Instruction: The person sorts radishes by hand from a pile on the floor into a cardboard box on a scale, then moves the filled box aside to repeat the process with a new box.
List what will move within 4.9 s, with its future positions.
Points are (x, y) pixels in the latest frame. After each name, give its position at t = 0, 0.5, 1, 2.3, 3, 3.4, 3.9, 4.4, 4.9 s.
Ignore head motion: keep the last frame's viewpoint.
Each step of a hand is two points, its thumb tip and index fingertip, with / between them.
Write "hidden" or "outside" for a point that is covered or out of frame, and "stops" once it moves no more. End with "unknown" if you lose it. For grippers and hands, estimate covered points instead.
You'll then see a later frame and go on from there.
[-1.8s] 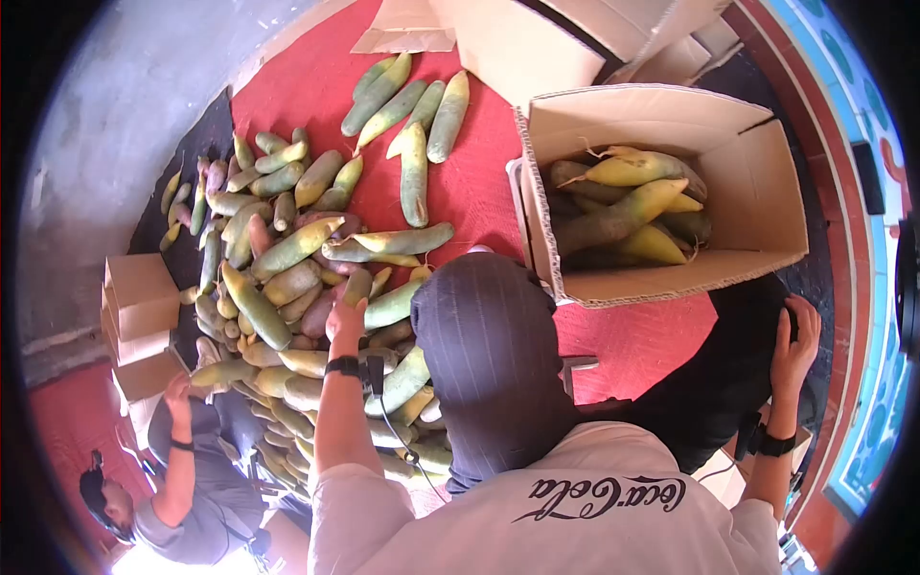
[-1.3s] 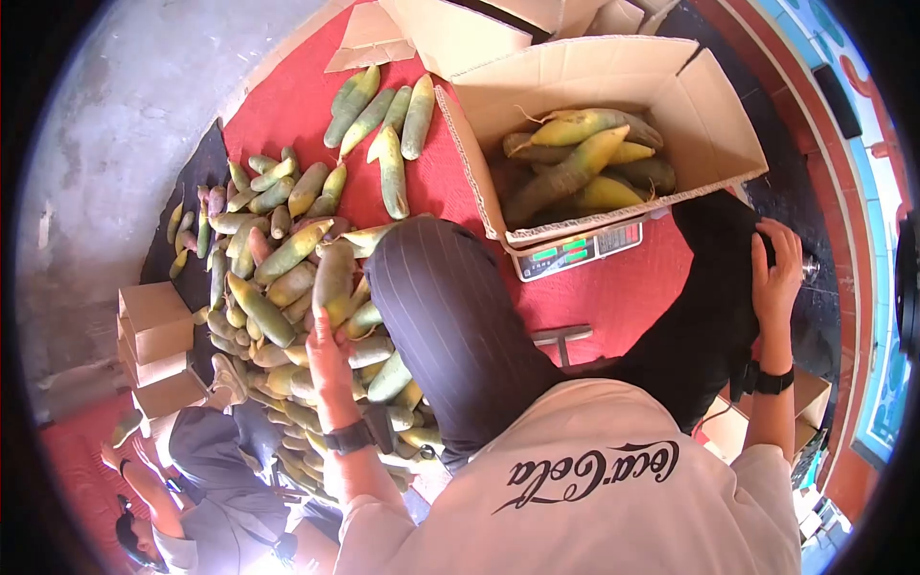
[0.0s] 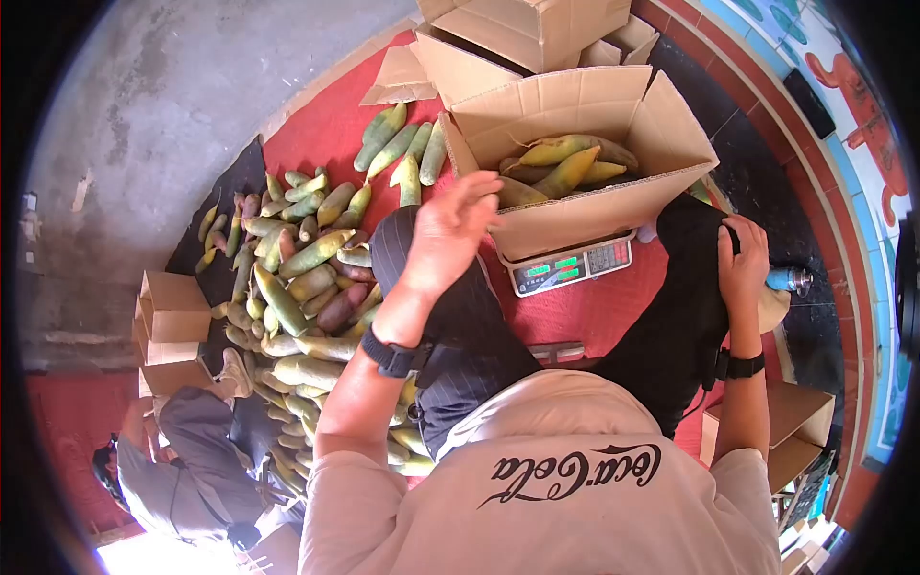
empty cardboard box: (776, 428) (776, 428) (776, 428) (776, 428) (776, 428) (776, 428) (776, 428) (773, 427) (771, 380)
left hand: (492, 204)/(495, 180) (447, 233)/(444, 223) (456, 239)/(453, 232) (424, 263)/(425, 259) (426, 297)/(435, 292) (430, 280)/(441, 277) (451, 236)/(459, 235) (441, 241)/(452, 246) (432, 219)/(430, 220)
right hand: (728, 230)/(731, 222) (724, 228)/(728, 220) (717, 225)/(721, 217) (699, 235)/(705, 210) (685, 254)/(693, 226) (681, 263)/(689, 235) (761, 321)/(775, 305) (761, 435)/(757, 437) (808, 422)/(806, 413)

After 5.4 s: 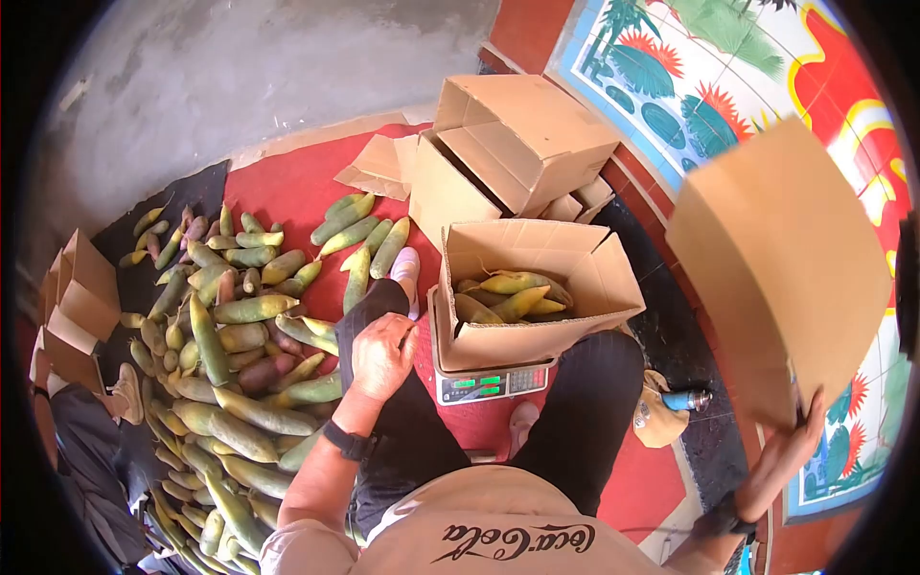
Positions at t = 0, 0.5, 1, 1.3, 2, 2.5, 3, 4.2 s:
open cardboard box of radishes: (532, 295) (532, 295) (532, 295) (532, 295) (536, 285) (569, 290) (664, 384) (668, 488)
empty cardboard box: (779, 266) (585, 85) (563, 102) (558, 95) stops
left hand: (415, 330)/(411, 328) (405, 330)/(403, 330) (411, 328)/(406, 327) (413, 329)/(407, 330) (454, 280)/(439, 296) (478, 259)/(471, 270) (631, 336)/(619, 341) (442, 340)/(436, 316)
right hand: (822, 394)/(818, 380) (677, 94)/(669, 93) (649, 105)/(634, 110) (672, 162)/(661, 167) (621, 283)/(622, 286) (650, 306)/(646, 303) (698, 441)/(698, 444) (635, 363)/(634, 360)

